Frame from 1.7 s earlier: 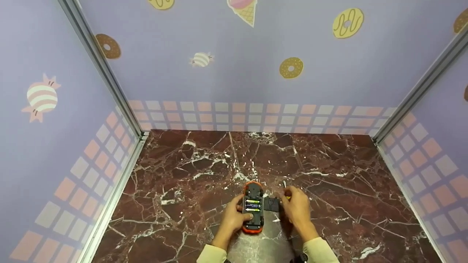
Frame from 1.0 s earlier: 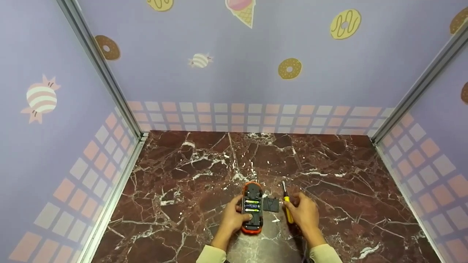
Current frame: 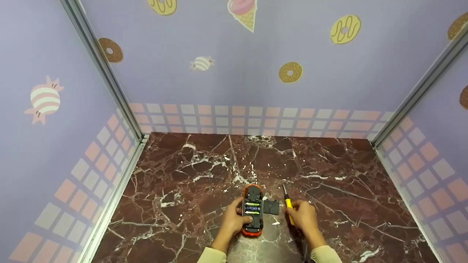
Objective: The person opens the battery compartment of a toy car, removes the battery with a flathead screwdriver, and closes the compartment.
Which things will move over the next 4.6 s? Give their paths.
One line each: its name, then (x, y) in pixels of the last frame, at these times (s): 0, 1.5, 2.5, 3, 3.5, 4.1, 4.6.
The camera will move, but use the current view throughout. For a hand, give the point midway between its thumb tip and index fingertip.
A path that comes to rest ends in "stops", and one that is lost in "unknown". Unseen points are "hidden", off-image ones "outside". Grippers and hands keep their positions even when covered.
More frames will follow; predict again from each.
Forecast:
yellow-handled flathead screwdriver: (289, 205) (286, 202) (283, 207) (283, 205) (279, 202) (273, 200) (286, 185)
right hand: (286, 204) (282, 199) (280, 206) (284, 208) (282, 201) (275, 193) (267, 191)

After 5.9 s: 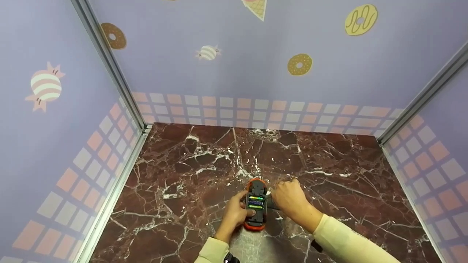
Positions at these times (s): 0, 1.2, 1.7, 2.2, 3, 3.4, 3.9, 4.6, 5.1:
yellow-handled flathead screwdriver: (271, 194) (284, 202) (284, 198) (285, 201) (271, 195) (290, 190) (278, 200) (287, 209) (287, 207)
right hand: (277, 192) (283, 200) (286, 200) (285, 199) (276, 196) (272, 193) (282, 199) (282, 207) (284, 205)

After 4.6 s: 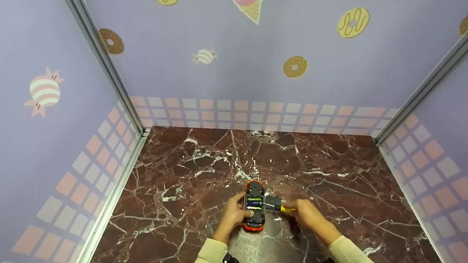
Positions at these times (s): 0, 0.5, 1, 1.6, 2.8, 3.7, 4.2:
right hand: (281, 207) (283, 205) (284, 203) (286, 210) (273, 204) (271, 202) (282, 209)

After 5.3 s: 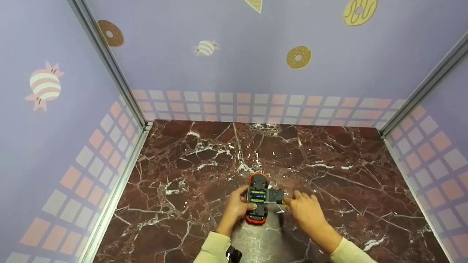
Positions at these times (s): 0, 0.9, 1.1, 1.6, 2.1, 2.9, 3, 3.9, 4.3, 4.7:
yellow-handled flathead screwdriver: (284, 202) (287, 209) (287, 210) (292, 208) (301, 206) (310, 205) stops
right hand: (285, 203) (288, 205) (287, 208) (292, 206) (298, 206) (308, 205) (308, 205) (309, 203) (308, 197) (290, 195)

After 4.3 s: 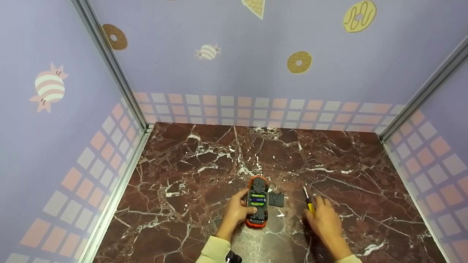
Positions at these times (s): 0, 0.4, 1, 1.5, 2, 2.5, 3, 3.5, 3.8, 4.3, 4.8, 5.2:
right hand: (308, 201) (290, 198) (267, 206) (261, 204) (262, 203) (261, 204) (262, 204) (268, 194) (270, 190) stops

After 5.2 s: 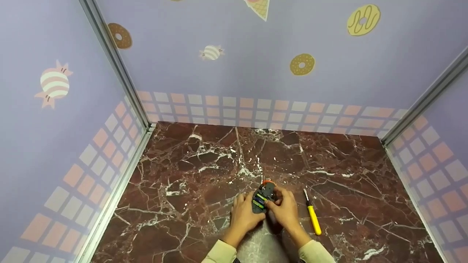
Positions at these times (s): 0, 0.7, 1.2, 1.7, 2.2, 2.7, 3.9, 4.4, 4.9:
green and black battery: (262, 197) (262, 197) (262, 197) (263, 197) (263, 197) (263, 195) (270, 195) (275, 193) (284, 196)
right hand: (268, 191) (266, 195) (266, 194) (266, 195) (266, 193) (264, 190) (269, 192) (275, 194) (281, 193)

